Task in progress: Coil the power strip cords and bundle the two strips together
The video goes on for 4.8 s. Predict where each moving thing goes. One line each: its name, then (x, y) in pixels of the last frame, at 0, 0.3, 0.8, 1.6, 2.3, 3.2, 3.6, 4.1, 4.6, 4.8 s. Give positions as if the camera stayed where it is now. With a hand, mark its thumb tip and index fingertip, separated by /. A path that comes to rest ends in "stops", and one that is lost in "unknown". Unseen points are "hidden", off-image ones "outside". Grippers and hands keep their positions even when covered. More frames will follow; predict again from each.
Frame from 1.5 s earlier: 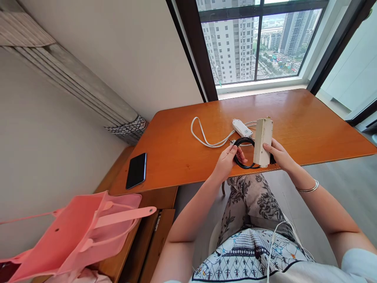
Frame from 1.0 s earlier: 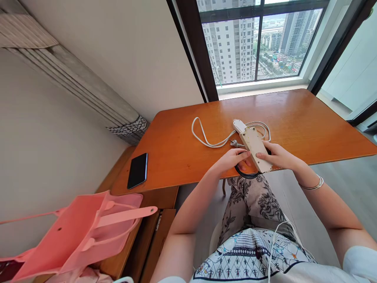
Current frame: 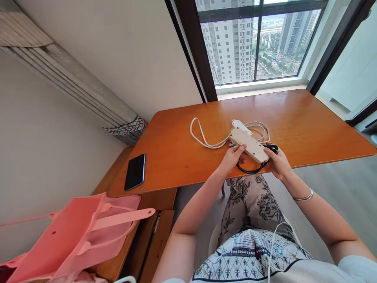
beige power strip with black cord: (249, 146) (264, 125) (285, 109) (285, 106) (285, 103) stops
white power strip with blue sockets and white cord: (242, 128) (242, 128) (242, 128) (242, 128) (242, 128) (241, 138) (243, 140) (236, 152) (164, 142) (184, 145)
left hand: (248, 143)/(247, 151) (244, 138)/(243, 136) (245, 151)/(246, 150) (245, 155)/(247, 156) (245, 156)/(248, 156) (233, 153)/(239, 143) (244, 149)/(253, 138) (248, 145)/(247, 138) (138, 122)/(146, 124) (169, 126)/(169, 124)
right hand: (265, 147)/(266, 143) (279, 130)/(281, 128) (294, 107)/(299, 107) unknown

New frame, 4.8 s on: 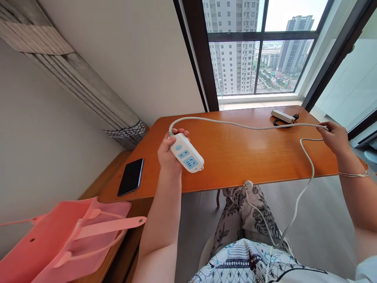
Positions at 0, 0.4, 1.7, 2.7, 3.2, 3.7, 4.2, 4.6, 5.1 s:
white power strip with blue sockets and white cord: (187, 153) (213, 161) (223, 154) (230, 196) (236, 198) (235, 180) (231, 169) (228, 167) (231, 175)
left hand: (175, 135)/(174, 133) (206, 133)/(212, 137) (234, 142)/(240, 128) (237, 153)/(232, 164) (232, 143)/(230, 156) (211, 131)/(228, 143) (205, 133)/(219, 139) (228, 144)/(236, 139) (230, 149)/(235, 151)
right hand: (317, 129)/(316, 128) (295, 133)/(297, 133) (249, 157)/(247, 155) (248, 149)/(243, 146) (254, 135)/(250, 150) (247, 158)/(240, 158) (254, 167)/(246, 156) (241, 170)/(234, 165) (236, 170)/(233, 169)

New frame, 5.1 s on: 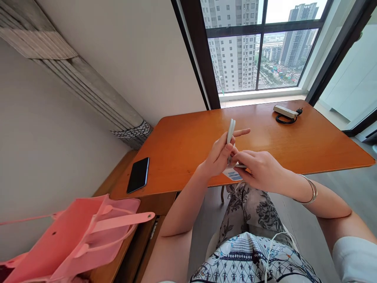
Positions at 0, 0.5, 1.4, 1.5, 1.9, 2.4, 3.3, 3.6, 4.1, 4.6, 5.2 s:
white power strip with blue sockets and white cord: (233, 171) (228, 167) (224, 204) (226, 205) (228, 207) (239, 183) (243, 179) (237, 167) (219, 152) (240, 174) (242, 192)
left hand: (230, 146)/(235, 148) (231, 144)/(229, 148) (242, 160)/(236, 169) (241, 158)/(236, 168) (224, 144)/(222, 155) (231, 141)/(234, 156) (227, 140)/(237, 152) (196, 132)/(218, 143) (179, 130)/(197, 139) (236, 146)/(246, 150) (225, 139)/(229, 158)
right hand: (237, 166)/(234, 166) (244, 179)/(243, 179) (245, 157)/(252, 160) (245, 155)/(252, 159) (255, 147)/(247, 155) (258, 136)/(254, 148) (257, 139)/(248, 149) (248, 157)/(243, 163) (259, 162)/(253, 157) (241, 163)/(231, 160) (248, 128)/(246, 141)

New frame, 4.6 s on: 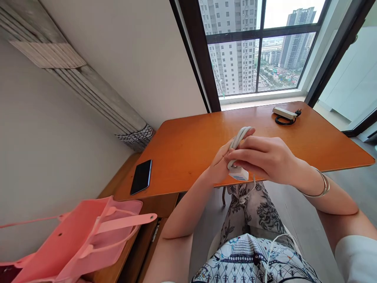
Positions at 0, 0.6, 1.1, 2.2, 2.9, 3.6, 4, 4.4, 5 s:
white power strip with blue sockets and white cord: (239, 173) (241, 191) (230, 162) (234, 173) (238, 196) (232, 191) (232, 190) (232, 185) (235, 184)
left hand: (235, 146)/(244, 150) (224, 139)/(228, 158) (175, 113)/(198, 128) (233, 142)/(245, 152) (224, 147)/(233, 164) (223, 136)/(226, 156) (222, 138)/(228, 155) (231, 136)/(230, 152) (223, 133)/(223, 152)
right hand: (239, 162)/(230, 159) (245, 129)/(245, 141) (245, 164)/(240, 164) (240, 153)/(236, 150) (247, 137)/(238, 139) (251, 142)/(242, 155) (253, 156)/(244, 150) (253, 160)/(263, 166) (264, 155)/(263, 145)

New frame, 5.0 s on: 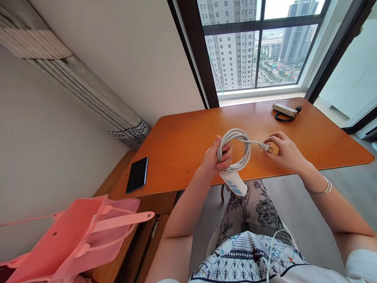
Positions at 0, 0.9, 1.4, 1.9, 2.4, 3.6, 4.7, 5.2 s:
white power strip with blue sockets and white cord: (234, 182) (245, 187) (240, 179) (253, 172) (255, 163) (269, 158) (267, 151) (279, 142)
left hand: (221, 130)/(222, 150) (221, 131)/(227, 152) (231, 142)/(238, 152) (245, 155)/(245, 146) (244, 151)/(240, 142) (233, 138)/(246, 158) (238, 149)/(247, 156) (247, 151)/(249, 151)
right hand: (264, 153)/(263, 143) (255, 141)/(249, 146) (261, 137)/(256, 142) (272, 133)/(267, 132) (263, 142)/(261, 141) (268, 157)/(258, 148) (266, 146)/(264, 147) (280, 138)/(280, 138)

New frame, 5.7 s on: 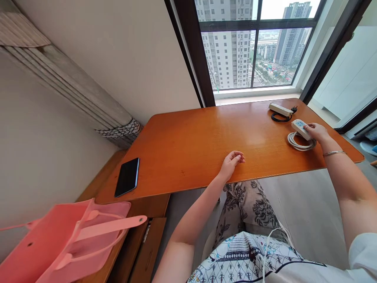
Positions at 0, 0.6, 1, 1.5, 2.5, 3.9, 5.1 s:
left hand: (242, 155)/(241, 156) (241, 156)/(240, 156) (241, 156)/(240, 156) (240, 157)/(240, 156) (216, 140)/(217, 138) (218, 142)/(219, 140) (219, 143)/(220, 142)
right hand: (302, 127)/(303, 129) (310, 124)/(309, 123) (267, 143)/(263, 139) (241, 141)/(238, 142) (242, 144)/(240, 145) stops

